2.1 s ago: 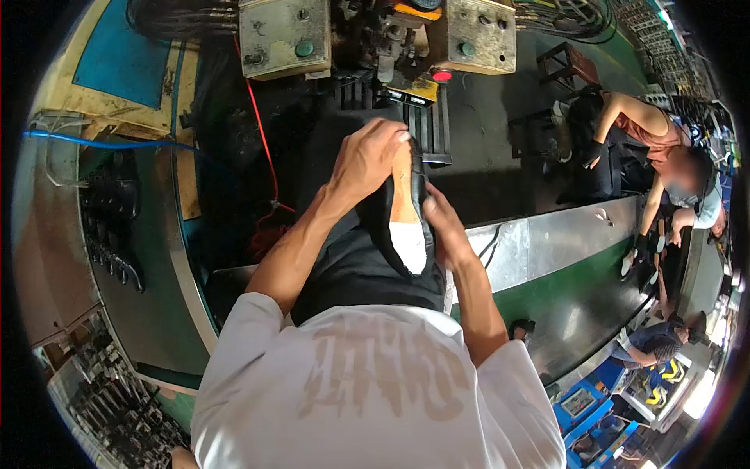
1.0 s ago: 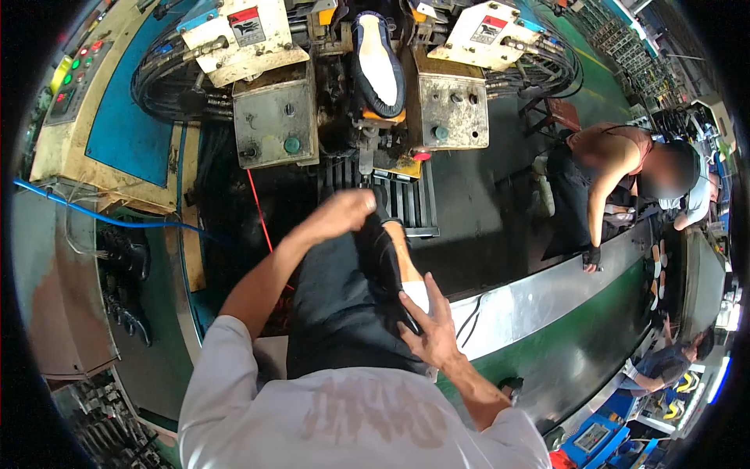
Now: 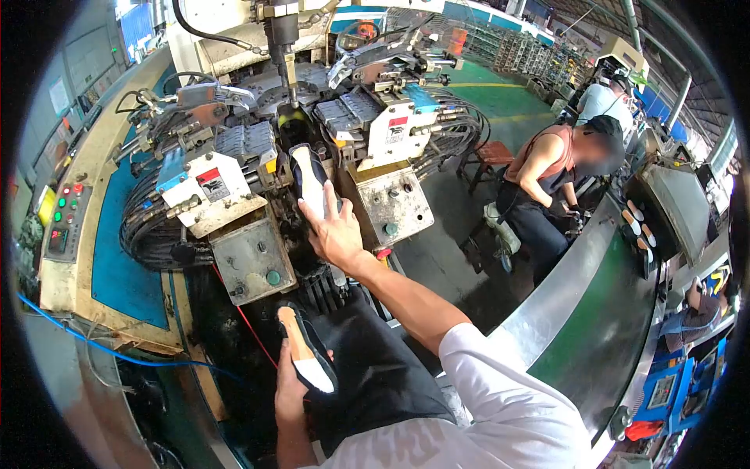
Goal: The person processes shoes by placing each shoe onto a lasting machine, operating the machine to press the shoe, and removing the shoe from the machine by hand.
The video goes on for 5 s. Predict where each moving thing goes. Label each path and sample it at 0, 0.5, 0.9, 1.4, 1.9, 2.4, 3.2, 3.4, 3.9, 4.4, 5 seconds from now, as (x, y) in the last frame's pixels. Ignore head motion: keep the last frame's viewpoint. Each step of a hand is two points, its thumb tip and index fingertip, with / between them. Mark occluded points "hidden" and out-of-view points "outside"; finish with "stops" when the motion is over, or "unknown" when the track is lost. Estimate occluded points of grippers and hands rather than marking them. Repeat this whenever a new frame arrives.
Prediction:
black shoe on last with tan and white insole: (311, 182) (310, 168) (293, 135) (286, 130) (287, 166) stops
black shoe on last with tan and white insole: (307, 349) (330, 354) (330, 356) (317, 361) outside outside hidden hidden hidden hidden hidden
black shoe on last with tan and white insole: hidden hidden hidden hidden hidden hidden (536, 438) (534, 431) (511, 410) (390, 349) (367, 365)
left hand: (281, 339)/(313, 339) (317, 345)/(325, 336) (318, 348)/(316, 340) (307, 355)/(310, 345) outside outside (303, 356)/(303, 349) (358, 347)/(360, 341) (462, 358)/(466, 347) (363, 332)/(365, 315) (362, 372)/(359, 341)
right hand: (318, 239)/(301, 204) (312, 216)/(304, 189) (292, 168)/(286, 142) (288, 163)/(280, 138) (336, 328)/(330, 319) (342, 327)/(335, 320) (548, 440)/(560, 432) (529, 442)/(554, 433) (510, 409)/(524, 407) (392, 378)/(408, 331) (383, 386)/(396, 343)

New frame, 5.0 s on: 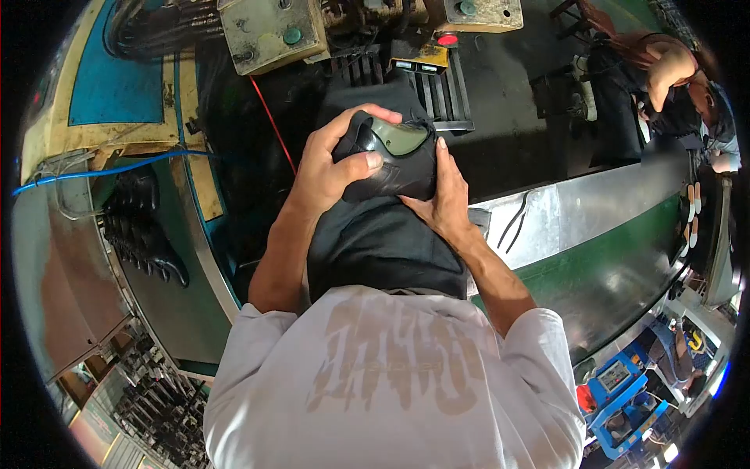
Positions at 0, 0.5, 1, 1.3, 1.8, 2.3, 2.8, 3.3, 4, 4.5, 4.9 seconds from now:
black shoe on last with tan and white insole: outside outside outside outside (304, 100) (325, 112) (324, 112) (304, 139) (256, 368) (277, 358) (277, 358)
black shoe on last with tan and white insole: (389, 158) (405, 136) (477, 101) outside outside outside outside outside outside stops
left hand: (376, 161)/(385, 112) (390, 100)/(371, 90) outside outside (280, 94)/(311, 88) (305, 102)/(313, 98) (310, 105)/(307, 102) (286, 135)/(297, 132) (236, 373)/(246, 381) (256, 364)/(253, 368) (148, 155)/(141, 144)
right hand: (402, 195)/(440, 136) (419, 191)/(432, 128) (475, 160)/(486, 114) (460, 12)/outside outside outside outside outside (363, 91)/(362, 80) (378, 92)/(378, 82) (384, 94)/(388, 80)

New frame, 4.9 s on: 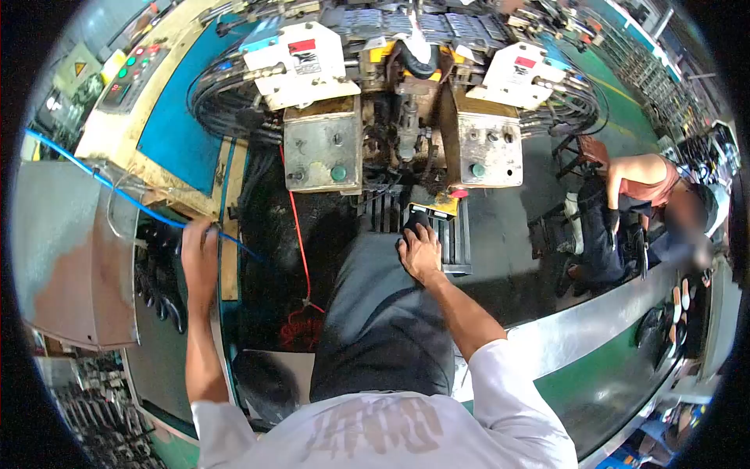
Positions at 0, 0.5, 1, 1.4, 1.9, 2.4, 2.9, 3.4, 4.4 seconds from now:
black shoe on last with tan and white insole: (416, 49) (416, 49) (416, 49) (416, 49) (416, 49) (413, 91) (389, 128) (205, 386) (260, 436)
left hand: (211, 233)/(207, 220) (262, 105)/(262, 97) (260, 104)/(265, 96) (261, 106)/(264, 94) (276, 110)/(273, 92) (406, 66)/(420, 81) (386, 122)/(381, 109) (203, 381)/(195, 388) (230, 424)/(227, 430)
right hand: (401, 244)/(406, 231) (414, 237)/(421, 233) (403, 232)/(411, 234) (406, 234)/(413, 234) (406, 236)/(413, 235) (416, 232)/(421, 234) (417, 233)/(423, 229) (394, 233)/(402, 221) (404, 235)/(408, 225)

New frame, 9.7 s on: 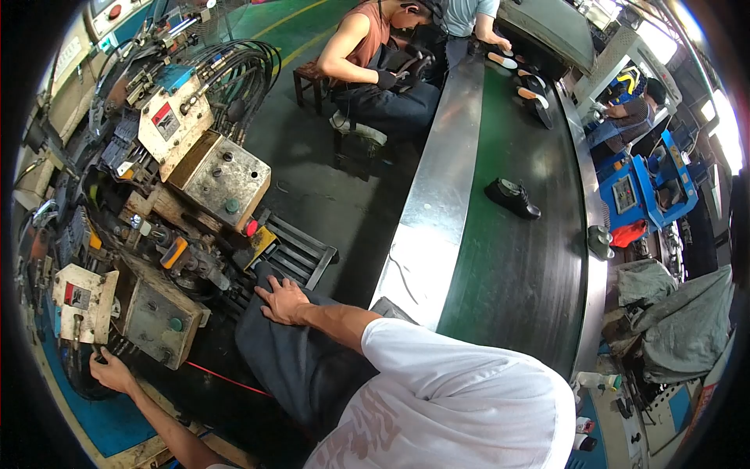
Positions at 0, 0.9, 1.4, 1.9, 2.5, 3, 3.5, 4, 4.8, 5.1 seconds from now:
right hand: (265, 311)/(257, 287) (262, 309)/(256, 286) (263, 310)/(256, 287) (279, 314)/(262, 286) stops

